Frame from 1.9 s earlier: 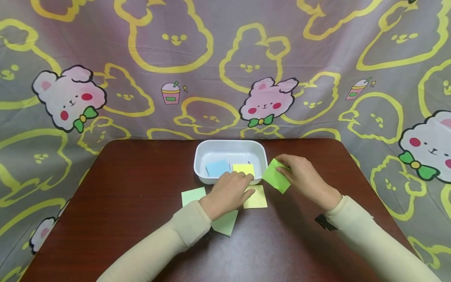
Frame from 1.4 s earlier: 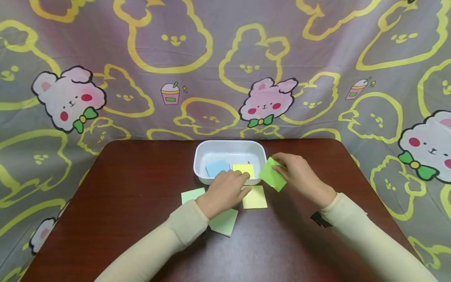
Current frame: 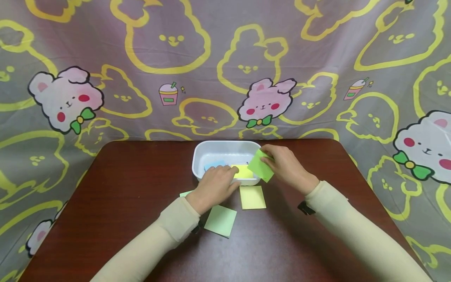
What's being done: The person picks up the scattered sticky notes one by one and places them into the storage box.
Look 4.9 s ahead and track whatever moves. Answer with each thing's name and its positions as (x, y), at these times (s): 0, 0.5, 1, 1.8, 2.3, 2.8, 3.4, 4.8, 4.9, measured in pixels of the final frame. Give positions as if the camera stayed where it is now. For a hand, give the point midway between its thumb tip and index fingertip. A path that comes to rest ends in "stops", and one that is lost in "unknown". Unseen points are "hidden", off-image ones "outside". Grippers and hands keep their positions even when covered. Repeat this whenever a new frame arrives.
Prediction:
bright lime green sticky note pad: (261, 166) (259, 164) (258, 163) (254, 160) (251, 161) (249, 161) (246, 162) (243, 165) (243, 165)
left hand: (237, 177) (236, 174) (235, 171) (231, 169) (230, 169) (229, 168) (226, 165) stops
right hand: (260, 156) (258, 154) (256, 152) (251, 151) (249, 151) (247, 151) (244, 152) (241, 158) (241, 158)

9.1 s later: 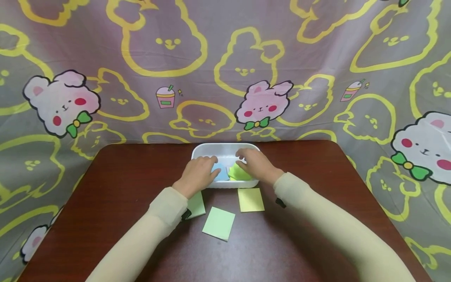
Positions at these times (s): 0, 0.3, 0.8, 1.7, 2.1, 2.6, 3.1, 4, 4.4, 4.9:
left hand: (218, 166) (214, 166) (211, 166) (211, 183) (208, 189) (206, 196) (200, 200) (192, 201) stops
right hand: (236, 160) (236, 160) (234, 166) (233, 188) (231, 197) (230, 208) (229, 212) (220, 210) stops

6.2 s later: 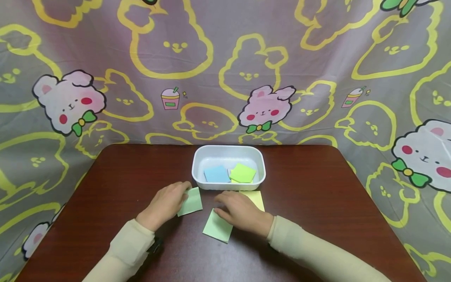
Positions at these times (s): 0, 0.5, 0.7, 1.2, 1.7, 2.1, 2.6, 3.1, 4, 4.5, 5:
pale green sticky note pad: (190, 201) (191, 199) (192, 198) (192, 192) (192, 190) (194, 187) (195, 183) (197, 179) (201, 174) (203, 170) (205, 168)
left hand: (188, 194) (188, 193) (189, 192) (189, 185) (189, 183) (190, 180) (190, 176) (191, 172) (195, 166) (197, 163) (199, 162)
right hand: (214, 207) (214, 204) (213, 203) (212, 202) (210, 199) (210, 198) (210, 195) (211, 190) (215, 184) (216, 183) (218, 182)

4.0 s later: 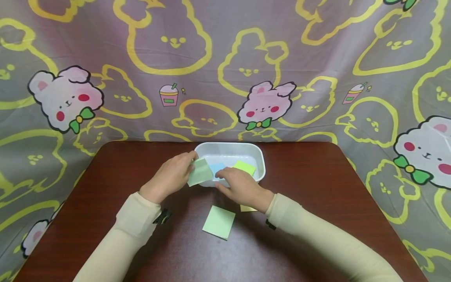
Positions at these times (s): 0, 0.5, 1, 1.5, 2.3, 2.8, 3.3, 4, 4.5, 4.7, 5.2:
pale green sticky note pad: (199, 172) (202, 168) (204, 166) (206, 165) (212, 163) (214, 164) (215, 166) stops
left hand: (194, 164) (196, 161) (198, 159) (200, 158) (207, 155) (210, 156) (212, 159) stops
right hand: (215, 182) (216, 180) (217, 179) (219, 179) (221, 177) (223, 176) (225, 175) (225, 173) (229, 173) unknown

